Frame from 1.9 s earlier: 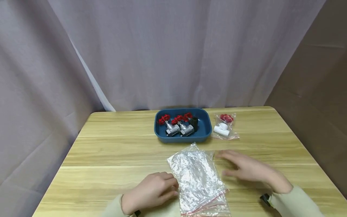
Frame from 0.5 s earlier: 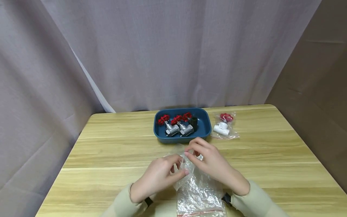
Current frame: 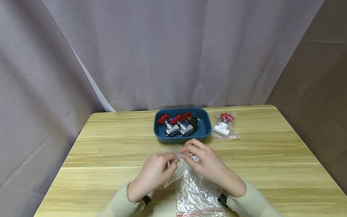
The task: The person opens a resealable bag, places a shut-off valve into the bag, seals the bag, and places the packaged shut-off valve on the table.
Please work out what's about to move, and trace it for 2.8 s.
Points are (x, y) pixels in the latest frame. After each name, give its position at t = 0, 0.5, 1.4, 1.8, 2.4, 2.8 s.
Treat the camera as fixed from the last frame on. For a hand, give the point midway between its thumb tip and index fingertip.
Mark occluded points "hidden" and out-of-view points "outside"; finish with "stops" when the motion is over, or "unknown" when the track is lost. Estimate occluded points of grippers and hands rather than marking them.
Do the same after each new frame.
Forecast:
clear resealable plastic bag: (178, 168) (174, 163) (170, 160) (173, 162) (170, 164) (170, 164)
left hand: (182, 162) (180, 157) (162, 150) (168, 152) (171, 152) (172, 153)
right hand: (187, 154) (184, 168) (191, 172) (194, 168) (204, 116) (199, 118)

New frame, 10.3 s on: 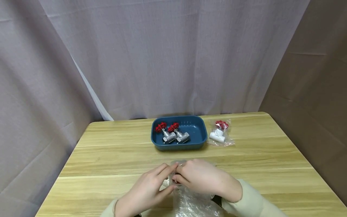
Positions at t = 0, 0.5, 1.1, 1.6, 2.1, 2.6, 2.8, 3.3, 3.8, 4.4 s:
left hand: (184, 174) (177, 174) (171, 178) (167, 176) (166, 176) (167, 177) (166, 177) (165, 178) (168, 178) (170, 179)
right hand: (183, 178) (193, 170) (202, 167) (204, 166) (204, 166) (203, 166) (204, 167) (204, 168) (201, 170) (202, 171)

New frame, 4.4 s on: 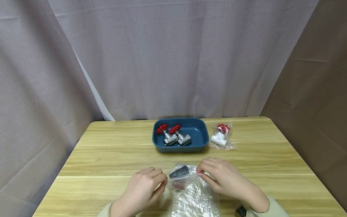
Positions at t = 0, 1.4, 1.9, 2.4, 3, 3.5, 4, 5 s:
left hand: (171, 181) (173, 180) (174, 181) (177, 180) (177, 181) (180, 182) stops
right hand: (204, 174) (199, 176) (199, 178) (195, 177) (196, 179) (194, 182) (193, 181) (189, 182)

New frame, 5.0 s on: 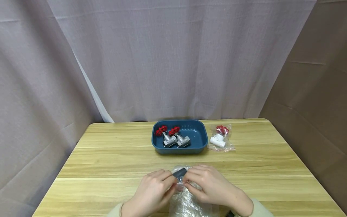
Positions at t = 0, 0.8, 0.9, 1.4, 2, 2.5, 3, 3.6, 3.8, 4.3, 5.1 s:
left hand: (182, 184) (183, 186) (181, 185) (181, 186) (181, 187) (182, 189) (180, 189) (177, 190) (176, 189) (173, 189) (171, 188)
right hand: (189, 184) (188, 185) (188, 185) (186, 186) (185, 187) (187, 188) (189, 187) (192, 187) (193, 186) (198, 184) (203, 183)

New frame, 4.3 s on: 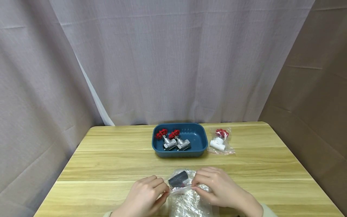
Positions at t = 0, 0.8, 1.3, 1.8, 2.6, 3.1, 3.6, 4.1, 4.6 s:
clear resealable plastic bag: (180, 183) (181, 182) (180, 183) (178, 183) (181, 182) (181, 182) (181, 183) (182, 179) (202, 162)
black shut-off valve with red handwheel: (178, 181) (179, 180) (179, 181) (178, 181) (179, 181) (179, 181) (179, 181) (181, 178) (201, 162)
left hand: (174, 192) (171, 191) (177, 191) (177, 193) (175, 193) (175, 190) (176, 185) (178, 180) (200, 157)
right hand: (197, 187) (203, 186) (189, 190) (188, 190) (203, 184) (202, 185) (194, 176) (195, 174) (219, 153)

